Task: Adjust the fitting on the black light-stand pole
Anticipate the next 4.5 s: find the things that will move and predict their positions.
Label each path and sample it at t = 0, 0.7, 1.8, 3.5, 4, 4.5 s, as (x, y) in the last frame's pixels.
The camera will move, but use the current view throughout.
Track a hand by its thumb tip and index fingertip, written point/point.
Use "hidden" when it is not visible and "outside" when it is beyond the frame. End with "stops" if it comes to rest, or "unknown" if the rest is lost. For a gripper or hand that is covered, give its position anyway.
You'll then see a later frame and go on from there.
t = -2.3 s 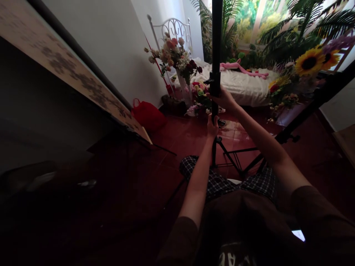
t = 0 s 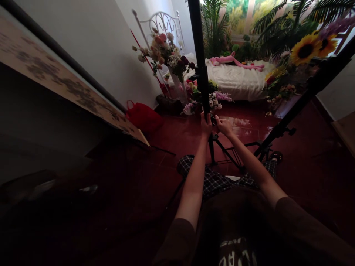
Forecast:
black light-stand pole: (322, 80) (322, 80) (318, 74) (313, 76) (315, 75) (294, 101)
left hand: (208, 112)/(208, 113) (207, 115)/(205, 113) (284, 122)/(282, 122) (282, 124)/(280, 123) (282, 124)/(280, 122) (283, 124)/(281, 119)
right hand: (214, 115)/(215, 128) (245, 130)/(244, 139) (290, 129)/(296, 133) (294, 109)/(312, 92) (293, 88)/(314, 61) unknown

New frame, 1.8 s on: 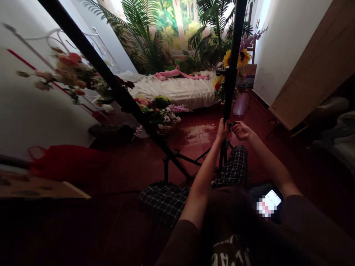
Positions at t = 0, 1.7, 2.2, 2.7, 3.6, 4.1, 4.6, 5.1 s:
black light-stand pole: (230, 80) (226, 82) (228, 81) (228, 102) (227, 111) stops
right hand: (234, 124)/(238, 126) (225, 109)/(231, 94) (219, 92)/(221, 71) unknown

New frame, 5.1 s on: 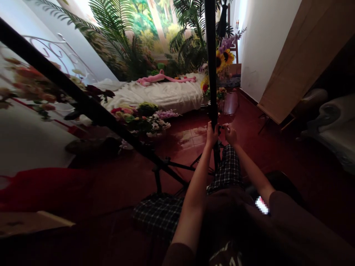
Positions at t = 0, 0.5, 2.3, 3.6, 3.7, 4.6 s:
black light-stand pole: (92, 109) (92, 109) (92, 116) (110, 133) (111, 135) (113, 137)
left hand: (218, 123)/(216, 122) (129, 151)/(126, 150) (135, 143)/(140, 141) (138, 140)/(132, 137) stops
right hand: (224, 124)/(223, 129) (226, 129)/(223, 135) (144, 146)/(144, 138) (119, 141)/(113, 124) (128, 144)/(124, 130) (147, 149)/(153, 141)

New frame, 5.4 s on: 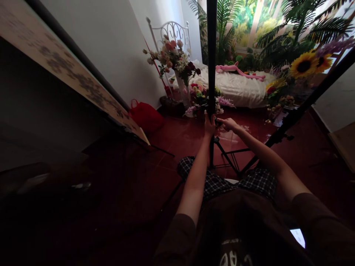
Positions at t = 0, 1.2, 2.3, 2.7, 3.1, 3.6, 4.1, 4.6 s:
black light-stand pole: (290, 121) (293, 121) (296, 118) (302, 110) (312, 92) (309, 94) stops
left hand: (214, 113)/(211, 112) (276, 130)/(276, 127) (280, 130)/(280, 128) unknown
right hand: (217, 119)/(222, 127) (297, 140)/(286, 144) (283, 128)/(286, 122) (277, 113)/(286, 108) (288, 96)/(303, 90) (293, 133)/(290, 134) (288, 139)/(287, 139) (288, 132)/(287, 133)

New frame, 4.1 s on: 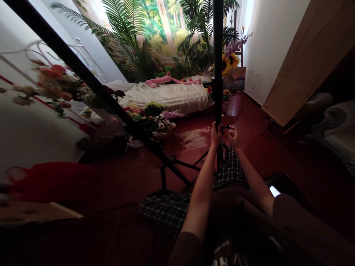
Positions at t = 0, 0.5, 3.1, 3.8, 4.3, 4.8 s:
black light-stand pole: (138, 133) (138, 133) (132, 132) (128, 131) (107, 105) (107, 105)
left hand: (220, 124)/(219, 122) (220, 124)/(220, 122) (147, 139)/(147, 139) (145, 138)/(145, 137) (128, 120)/(129, 116) (125, 120)/(130, 117)

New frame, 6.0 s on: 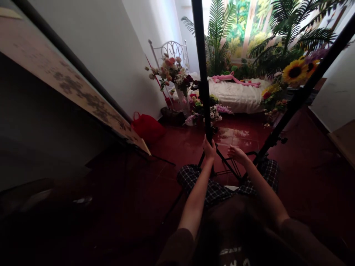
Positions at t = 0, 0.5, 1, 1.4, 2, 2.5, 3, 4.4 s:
black light-stand pole: (300, 98) (300, 98) (299, 98) (299, 99) (301, 98) (299, 99) (289, 114) (286, 122)
left hand: (212, 139)/(207, 135) (257, 140)/(256, 137) (277, 134)/(275, 132) stops

